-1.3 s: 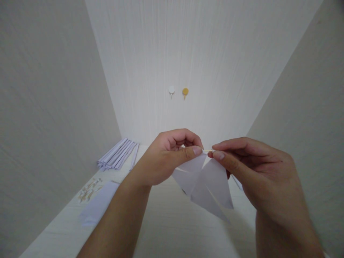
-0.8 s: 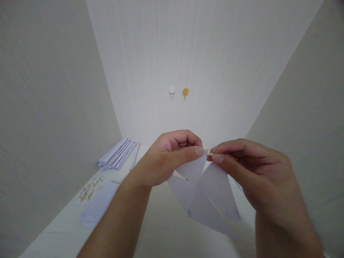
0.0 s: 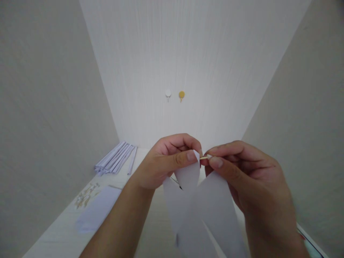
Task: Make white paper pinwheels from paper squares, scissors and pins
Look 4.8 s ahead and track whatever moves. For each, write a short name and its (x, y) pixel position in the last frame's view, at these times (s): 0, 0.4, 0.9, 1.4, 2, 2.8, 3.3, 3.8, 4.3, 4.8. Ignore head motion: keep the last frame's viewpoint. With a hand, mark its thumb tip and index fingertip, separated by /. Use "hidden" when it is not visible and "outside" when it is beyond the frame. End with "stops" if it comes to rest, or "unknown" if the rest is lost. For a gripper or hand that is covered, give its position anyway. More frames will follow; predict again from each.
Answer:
white paper pinwheel sheet: (199, 208) (200, 201) (195, 199) (186, 179) (187, 178) (192, 172) (191, 172) (190, 174) (189, 177) (191, 177)
white-tipped wooden pin: (205, 158) (205, 153) (205, 148) (206, 147) (207, 146) (206, 147) (206, 147) (208, 150) (208, 151) (206, 152)
left hand: (200, 155)/(199, 157) (201, 150)/(199, 152) (204, 144)/(201, 145) (206, 147)/(205, 146) (205, 148)/(210, 145) (204, 148)/(211, 144) (206, 148)/(201, 144) (204, 152)/(206, 147) (202, 151)/(207, 148) (203, 152)/(209, 152)

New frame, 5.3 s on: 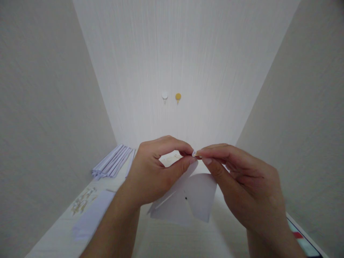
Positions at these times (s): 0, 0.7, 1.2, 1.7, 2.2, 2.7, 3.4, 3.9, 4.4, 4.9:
white paper pinwheel sheet: (185, 195) (185, 181) (179, 174) (183, 174) (187, 162) (185, 172) (179, 181) (180, 186) (181, 185) (181, 192)
left hand: (194, 158)/(195, 157) (190, 156)/(196, 152) (199, 157)/(192, 151) (198, 157)/(191, 151) (192, 155)/(187, 146) (190, 155)/(190, 147) (195, 157)/(193, 154) (194, 157)/(195, 155) (197, 159)/(198, 159) (197, 163)/(199, 162)
right hand: (205, 160)/(197, 157) (203, 161)/(201, 156) (204, 162)/(205, 158) (205, 162)/(205, 158) (206, 161)/(206, 159) (202, 162)/(203, 161) (204, 162)/(205, 161) (204, 163)/(203, 161) (207, 161)/(206, 163) (209, 159)/(206, 158)

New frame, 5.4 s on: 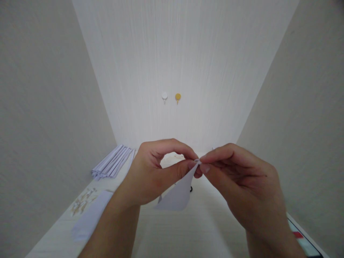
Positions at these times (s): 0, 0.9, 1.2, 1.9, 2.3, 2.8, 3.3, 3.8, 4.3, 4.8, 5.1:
white paper pinwheel sheet: (180, 191) (203, 168) (206, 160) hidden hidden hidden hidden hidden hidden hidden hidden
white-tipped wooden pin: (199, 161) (225, 137) (226, 132) hidden hidden hidden hidden hidden hidden hidden hidden
left hand: (199, 162)/(202, 162) (187, 141)/(190, 149) (175, 127)/(186, 143) unknown
right hand: (201, 165)/(202, 165) (226, 143)/(233, 141) (230, 139)/(237, 137) unknown

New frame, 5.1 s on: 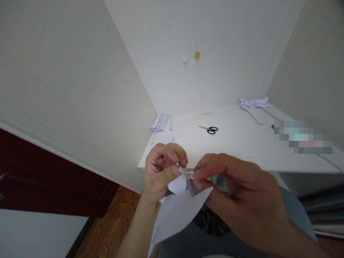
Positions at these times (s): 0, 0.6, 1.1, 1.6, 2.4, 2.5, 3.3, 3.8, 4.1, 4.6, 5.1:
white paper pinwheel sheet: (178, 204) (183, 180) (182, 182) (186, 178) (189, 176) (189, 176) (198, 187) (199, 196) (198, 195) (197, 192) (200, 161)
white-tipped wooden pin: (189, 173) (196, 163) (196, 162) (199, 160) (200, 157) (200, 157) (210, 166) (211, 170) (211, 173) (210, 170) (215, 164)
left hand: (183, 171)/(178, 164) (188, 164)/(193, 161) (190, 163)/(195, 161) (194, 162)/(198, 161) (194, 159)/(199, 159) (194, 159)/(199, 159) (202, 166)/(209, 165) (206, 170)/(211, 169) (207, 173)/(211, 171) (207, 171)/(210, 170) (187, 157)/(185, 144)
right hand: (196, 180)/(195, 183) (203, 168)/(202, 168) (201, 166)/(202, 166) (202, 164)/(202, 164) (206, 161)/(203, 161) (205, 162)/(202, 162) (213, 161)/(207, 162) (212, 176)/(208, 164) (210, 183)/(211, 173) (211, 176)/(213, 175) (218, 167)/(219, 168)

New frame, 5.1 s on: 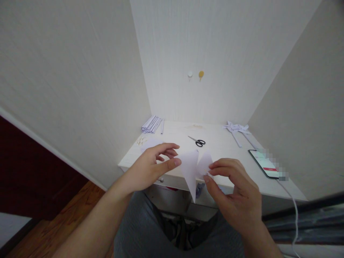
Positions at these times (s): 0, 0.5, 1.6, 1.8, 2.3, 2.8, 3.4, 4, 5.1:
white paper pinwheel sheet: (193, 168) (192, 167) (189, 178) (188, 184) (187, 188) (189, 190) (190, 191) (191, 189) (187, 187)
white-tipped wooden pin: (207, 173) (198, 174) (203, 174) (204, 175) (205, 181) (202, 180) (200, 180) (200, 176) (198, 175)
left hand: (182, 162)/(180, 149) (186, 164)/(185, 152) (194, 164)/(199, 166) (196, 170)/(198, 173) (192, 174)/(197, 176) (193, 178)/(192, 179) (194, 178)/(193, 181) (193, 177)/(194, 176) (188, 175)/(194, 176)
right hand: (208, 177)/(210, 177) (202, 177)/(202, 177) (203, 175)/(204, 177) (206, 180)/(206, 181) (207, 185)/(204, 182) (205, 185)/(201, 184) (204, 185)/(200, 183) (203, 181)/(202, 181) (201, 181)/(201, 182)

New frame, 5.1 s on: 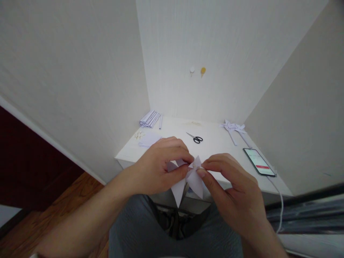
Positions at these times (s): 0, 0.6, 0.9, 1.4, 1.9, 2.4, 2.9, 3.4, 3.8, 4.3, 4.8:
white paper pinwheel sheet: (188, 178) (189, 179) (190, 175) (190, 176) (188, 173) (190, 176) (190, 177) (190, 176) (189, 184) (189, 185) (187, 187)
white-tipped wooden pin: (199, 167) (195, 168) (197, 168) (195, 168) (195, 166) (197, 168) (197, 168) (197, 171) (197, 177) (198, 178) (198, 183)
left hand: (189, 167)/(195, 168) (189, 171)/(194, 171) (190, 167)/(194, 168) (189, 168)/(193, 168) (190, 166)/(193, 167) (192, 168)/(195, 170) (193, 169)/(196, 171) (192, 169)/(196, 171) (195, 177)/(198, 179) (195, 177)/(200, 180) (196, 181)/(199, 182)
right hand: (201, 173)/(201, 174) (199, 173)/(198, 174) (202, 171)/(202, 172) (199, 171)/(198, 173) (199, 169)/(200, 172) (199, 169)/(199, 178) (199, 170)/(200, 179) (199, 173)/(199, 176) (201, 183)/(198, 172) (201, 184)/(200, 175) (200, 187)/(200, 184)

